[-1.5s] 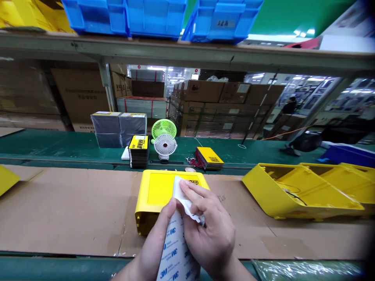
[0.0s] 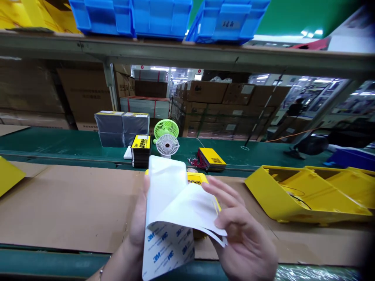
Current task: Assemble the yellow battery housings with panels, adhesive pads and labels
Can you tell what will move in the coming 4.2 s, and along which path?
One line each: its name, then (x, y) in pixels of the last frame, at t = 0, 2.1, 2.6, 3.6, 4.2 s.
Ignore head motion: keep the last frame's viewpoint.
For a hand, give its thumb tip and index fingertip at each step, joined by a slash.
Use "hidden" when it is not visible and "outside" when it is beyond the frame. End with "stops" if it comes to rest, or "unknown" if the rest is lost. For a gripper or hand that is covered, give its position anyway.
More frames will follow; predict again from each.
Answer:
yellow label with black lettering: (168, 211) (206, 183) (177, 188) stops
right hand: (204, 220)/(217, 225) (217, 205)/(219, 183) (208, 203)/(204, 186) (204, 189)/(200, 169) (195, 198)/(191, 175)

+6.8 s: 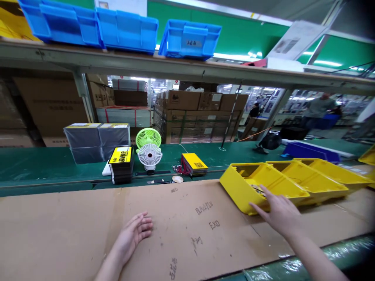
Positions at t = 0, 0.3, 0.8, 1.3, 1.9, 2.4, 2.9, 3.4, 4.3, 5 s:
yellow plastic housing: (261, 187) (268, 186) stops
yellow QR code panel with wire: (195, 161) (195, 161) (195, 161) (194, 159) (193, 159) (193, 159) (193, 159) (193, 159) (179, 131) (130, 239)
left hand: (142, 215)/(147, 213) (145, 215)/(149, 213) (146, 212)/(150, 211) (146, 211)/(150, 211) (145, 212)/(149, 211) (146, 211)/(149, 211) (146, 211)/(149, 211) (146, 211)/(149, 211) (145, 213)/(150, 212) (111, 234)/(126, 209)
right hand: (253, 201)/(262, 186) (252, 185)/(264, 175) (194, 170)/(195, 163) (189, 168)/(193, 167) (191, 166)/(203, 164) (191, 166)/(203, 162) (191, 166)/(203, 161) (191, 166)/(202, 159) (187, 154)/(199, 132) outside/(155, 216)

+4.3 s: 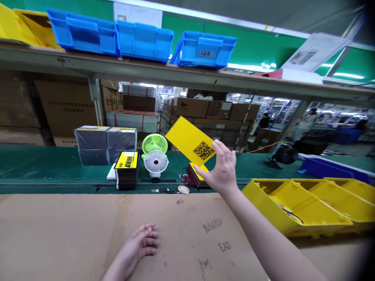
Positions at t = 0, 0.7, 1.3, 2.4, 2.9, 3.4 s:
yellow QR code panel with wire: (190, 141) (133, 259) (139, 278) (127, 262) (135, 258) (136, 245)
left hand: (150, 227)/(154, 226) (114, 251)/(130, 221) (129, 268)/(146, 237) (106, 233)/(136, 224) (116, 232)/(135, 222) (114, 231)/(116, 218)
right hand: (198, 165)/(213, 143) outside/(160, 233) (142, 228)/(145, 210) unknown

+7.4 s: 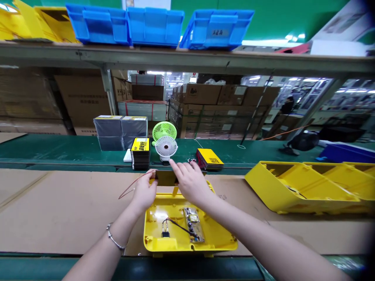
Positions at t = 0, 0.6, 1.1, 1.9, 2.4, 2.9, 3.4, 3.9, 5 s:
yellow plastic housing: (187, 219) (189, 218) (189, 218) (189, 217) (182, 201) (178, 198) (179, 201) (179, 202) (203, 205)
yellow label with black lettering: hidden hidden hidden hidden hidden hidden hidden (143, 143) (173, 200)
yellow QR code panel with wire: (171, 179) (170, 185) (189, 186) (175, 188) (181, 170) (179, 182) (180, 185) (189, 185) (189, 185)
left hand: (157, 180)/(161, 174) (158, 180)/(159, 173) (165, 204)/(179, 202) (152, 184)/(156, 182) (148, 180)/(155, 180) (162, 175)/(160, 166) (160, 172)/(159, 172) (153, 155)/(149, 148) (160, 162)/(157, 149)
right hand: (180, 180)/(172, 163) (176, 182)/(178, 180) unknown

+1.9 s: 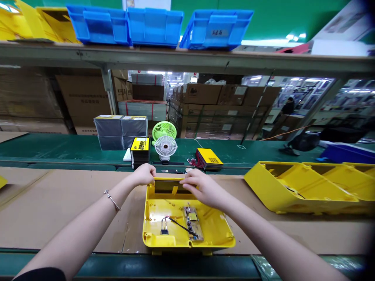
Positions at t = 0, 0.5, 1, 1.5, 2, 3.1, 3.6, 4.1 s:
yellow plastic housing: (186, 215) (180, 197) (177, 194) (177, 195) (178, 195) (179, 204) stops
yellow label with black lettering: hidden hidden hidden hidden (142, 142) (170, 198) (161, 225) (169, 219)
white 3M backing paper: hidden hidden hidden hidden hidden (170, 198) (161, 225) (168, 220)
yellow QR code panel with wire: (173, 186) (178, 168) (177, 180) (177, 182) (185, 182) stops
left hand: (151, 183)/(155, 181) (146, 178)/(153, 178) (161, 174)/(159, 165) (159, 170)/(158, 170) (152, 154)/(149, 147) (158, 160)/(156, 148) (175, 200)/(180, 190) (159, 187)/(193, 196)
right hand: (185, 186)/(181, 185) (204, 178)/(200, 178) (189, 175)/(191, 166) (190, 175)/(188, 169) (190, 168)/(187, 170) (190, 166)/(190, 168) (179, 183)/(178, 185) (190, 190)/(185, 189)

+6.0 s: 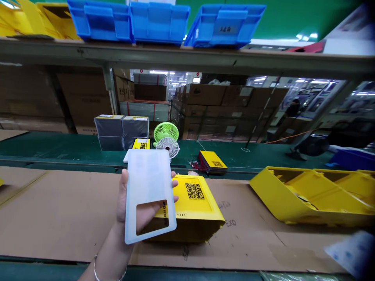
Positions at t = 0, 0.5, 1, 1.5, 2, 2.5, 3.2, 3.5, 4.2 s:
yellow plastic housing: (190, 209) (190, 209) (190, 209) (190, 209) (190, 209) (190, 209) (180, 210) (184, 215) (254, 194)
yellow label with black lettering: (150, 195) (164, 210) (182, 193) (176, 191) (181, 193) (180, 194) (179, 194) hidden hidden
left hand: (128, 169)/(160, 164) (136, 177)/(176, 173) (175, 221)/(177, 173) (180, 215)/(177, 183) (179, 216)/(177, 182) (173, 201)/(166, 176) (138, 218)/(141, 200) (153, 225)/(143, 198) (168, 205)/(169, 203)

